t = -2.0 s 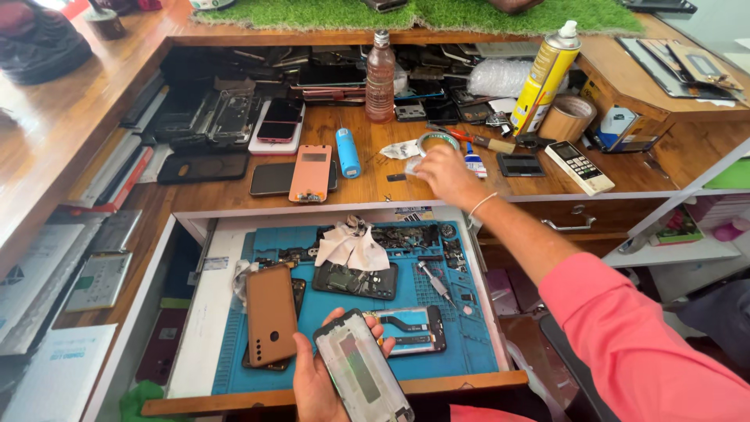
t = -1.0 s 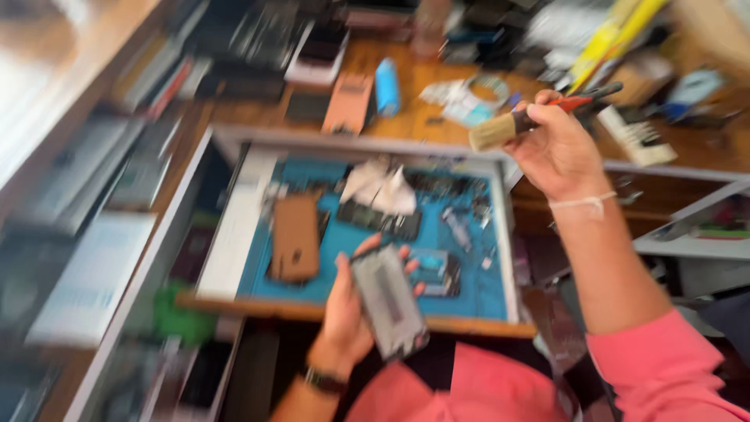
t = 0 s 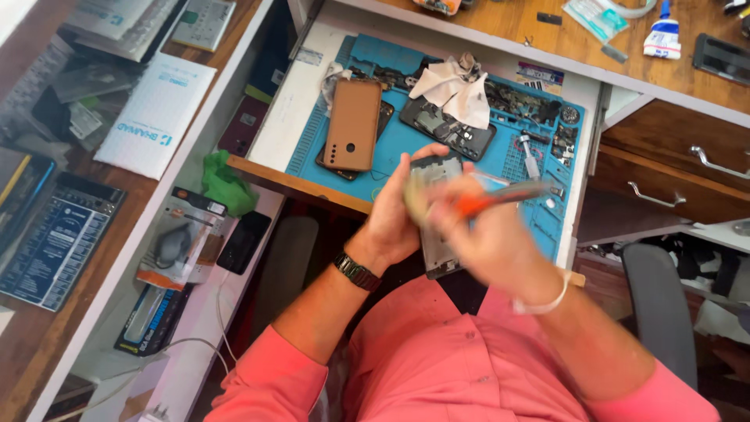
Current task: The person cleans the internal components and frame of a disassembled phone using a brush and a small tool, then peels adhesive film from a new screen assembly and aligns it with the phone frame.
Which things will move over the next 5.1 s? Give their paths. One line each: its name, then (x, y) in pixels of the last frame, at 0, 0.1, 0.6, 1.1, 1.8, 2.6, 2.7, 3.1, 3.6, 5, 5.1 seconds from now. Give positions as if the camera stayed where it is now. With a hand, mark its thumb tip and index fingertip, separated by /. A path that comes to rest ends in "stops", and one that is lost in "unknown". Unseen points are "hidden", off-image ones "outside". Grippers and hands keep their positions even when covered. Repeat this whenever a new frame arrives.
grey metal phone frame with black edges: (442, 217) (437, 216) (435, 221) (429, 218) (430, 222) (440, 225) (441, 232) (447, 236) (445, 225) (438, 224) (439, 223)
orange-handled brush: (471, 205) (436, 266) (539, 190) (471, 270) (479, 229) (441, 280) (445, 247) (449, 296) (444, 264) (467, 271) (526, 216)
left hand: (402, 152)/(443, 151) (400, 151)/(442, 153) (393, 155)/(447, 153) (390, 151)/(446, 148) (393, 158)/(441, 160) (399, 161)/(452, 163) (403, 161)/(454, 164) (409, 165)/(465, 169) (400, 163)/(453, 159) (392, 160)/(439, 159) (392, 156)/(442, 159)
right hand: (452, 198)/(453, 186) (428, 264)/(441, 265) (486, 209)/(487, 197) (446, 259)/(441, 244) (448, 240)/(444, 226) (448, 286)/(414, 260) (451, 260)/(420, 215) (457, 296)/(415, 267) (440, 271)/(431, 247) (432, 308)/(439, 304) (469, 236)/(453, 227)

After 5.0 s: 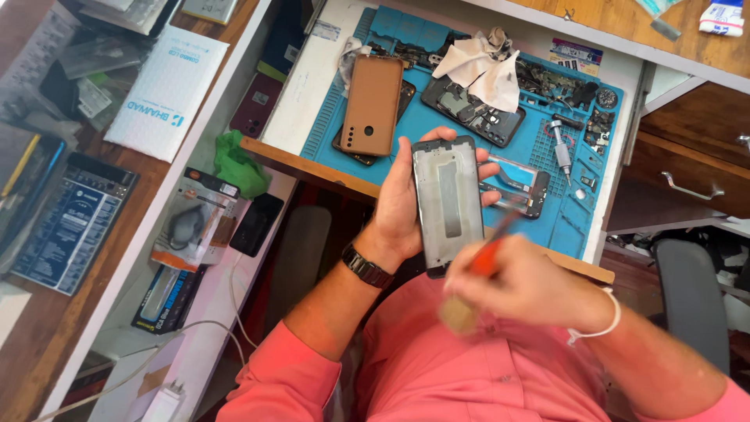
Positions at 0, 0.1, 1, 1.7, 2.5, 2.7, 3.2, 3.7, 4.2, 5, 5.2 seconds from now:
grey metal phone frame with black edges: (449, 206) (450, 205) (446, 197) (448, 177) (449, 181) (449, 181) (452, 179) (448, 184) (446, 175) (443, 170) (443, 170)
orange-handled brush: (483, 264) (558, 208) outside outside stops
left hand: (400, 136)/(452, 136) (400, 131)/(455, 135) (410, 138)/(452, 122) (413, 119)/(459, 102) (420, 126)/(462, 107) (421, 127)/(463, 108) (424, 123)/(465, 109) (422, 124)/(466, 112) (412, 120)/(456, 109) (405, 116)/(450, 104) (404, 114)/(450, 103)
right hand: (441, 295)/(448, 292) (485, 222)/(466, 211) outside (519, 90)/(516, 73) (438, 129)/(440, 117) (439, 128)/(441, 116) (437, 148)/(434, 136) (435, 146)/(434, 136) (435, 197)/(429, 185) (434, 236)/(430, 224) (434, 238)/(429, 226)

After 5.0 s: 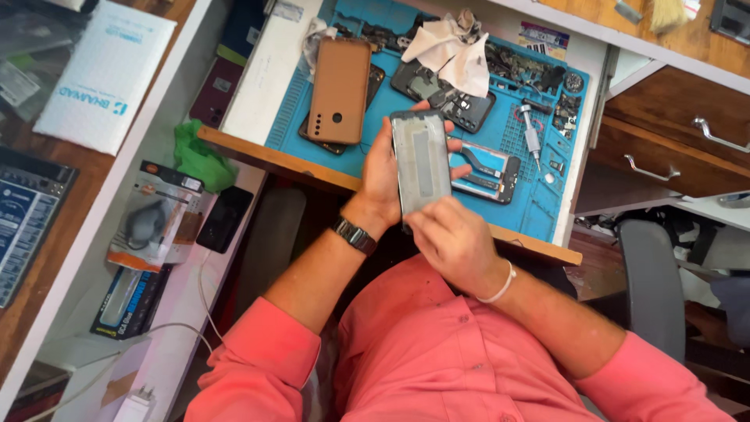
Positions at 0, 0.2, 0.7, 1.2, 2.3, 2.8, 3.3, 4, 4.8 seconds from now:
grey metal phone frame with black edges: (423, 169) (423, 169) (430, 173) (426, 168) (432, 175) (449, 183) (478, 202) (478, 176) (477, 174)
left hand: (385, 114)/(429, 103) (384, 112)/(429, 102) (393, 116)/(442, 107) (384, 114)/(432, 103) (395, 116)/(443, 111) (418, 114)/(487, 129) (422, 120)/(496, 148) (423, 136)/(460, 144) (422, 144)/(464, 149)
right hand: (415, 235)/(412, 224) (415, 237)/(410, 226) (422, 238)/(413, 229) (418, 220)/(417, 211) (423, 241)/(417, 233) (531, 145)/(526, 141) (541, 170)/(532, 175) (466, 164)/(467, 151) (428, 163)/(430, 151)

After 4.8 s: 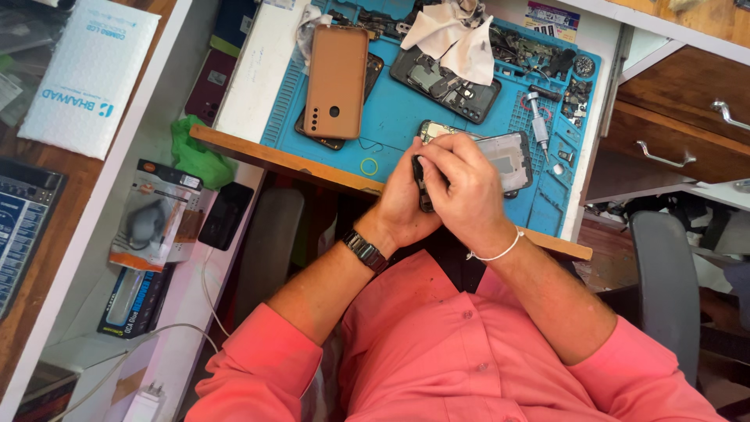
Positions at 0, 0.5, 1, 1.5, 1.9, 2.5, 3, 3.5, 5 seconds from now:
left hand: (417, 140)/(460, 145) (422, 141)/(461, 146) (426, 137)/(463, 147) (428, 140)/(466, 148) (425, 140)/(460, 144) (429, 142)/(461, 147) (429, 140)/(464, 146) (430, 141)/(466, 146) (443, 144)/(458, 150)
right hand: (423, 162)/(425, 150) (423, 164)/(423, 153) (434, 159)/(435, 151) (430, 167)/(431, 158) (430, 166)/(430, 157) (431, 163)/(432, 156) (433, 164)/(435, 157) (432, 159)/(434, 150) (432, 175)/(432, 166)

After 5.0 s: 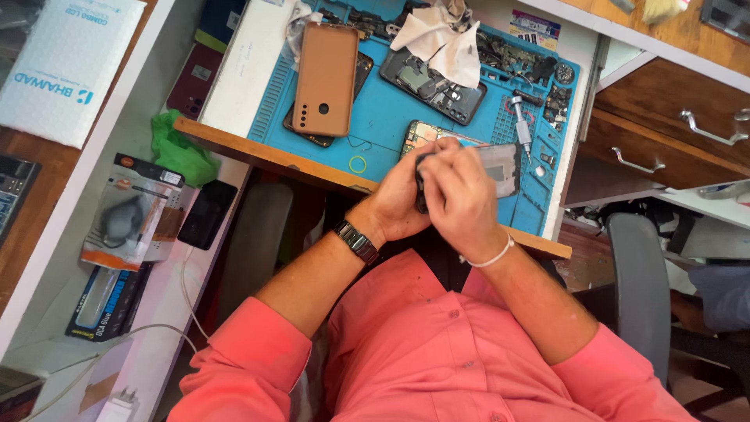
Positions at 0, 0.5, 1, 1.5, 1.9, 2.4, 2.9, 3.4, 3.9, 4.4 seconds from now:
right hand: (427, 175)/(427, 166) (427, 190)/(426, 182) (427, 194)/(425, 186) (425, 208)/(423, 199) (426, 207)/(424, 198) (425, 197)/(425, 190) (422, 198)/(420, 190) (422, 190)/(422, 182) (420, 176)/(418, 166) (419, 190)/(419, 179)

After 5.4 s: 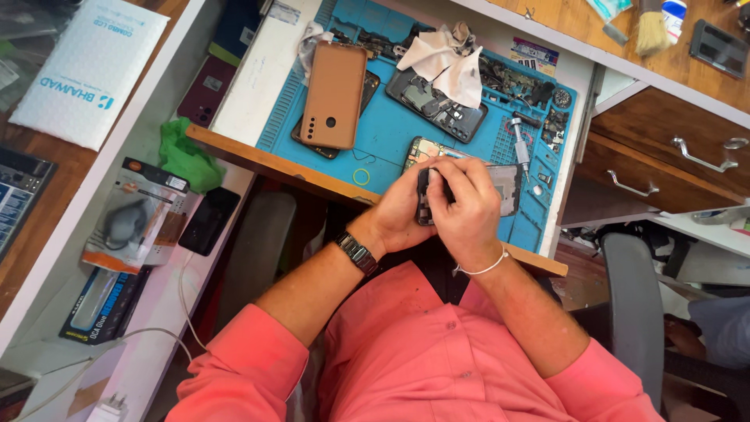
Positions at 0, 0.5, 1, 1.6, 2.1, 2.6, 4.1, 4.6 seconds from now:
grey metal phone frame with black edges: (470, 193) (471, 192) (471, 196) (473, 197) (475, 202) (475, 196) (497, 217) (406, 220)
orange-handled brush: (650, 8) (650, 8) (650, 8) (650, 8) (650, 8) (650, 8) hidden (426, 232)
left hand: (435, 158)/(460, 164) (433, 159)/(466, 170) (437, 160)/(463, 167) (422, 150)/(458, 171) (410, 142)/(465, 171) (408, 138)/(462, 167) (458, 170)/(482, 188) (387, 202)/(412, 212)
right hand: (433, 172)/(435, 162) (431, 181)/(434, 172) (431, 182)/(434, 176) (458, 200)/(457, 193) (465, 285)/(464, 282) (574, 212)/(575, 190) (612, 103)/(633, 85) (379, 224)/(381, 212)

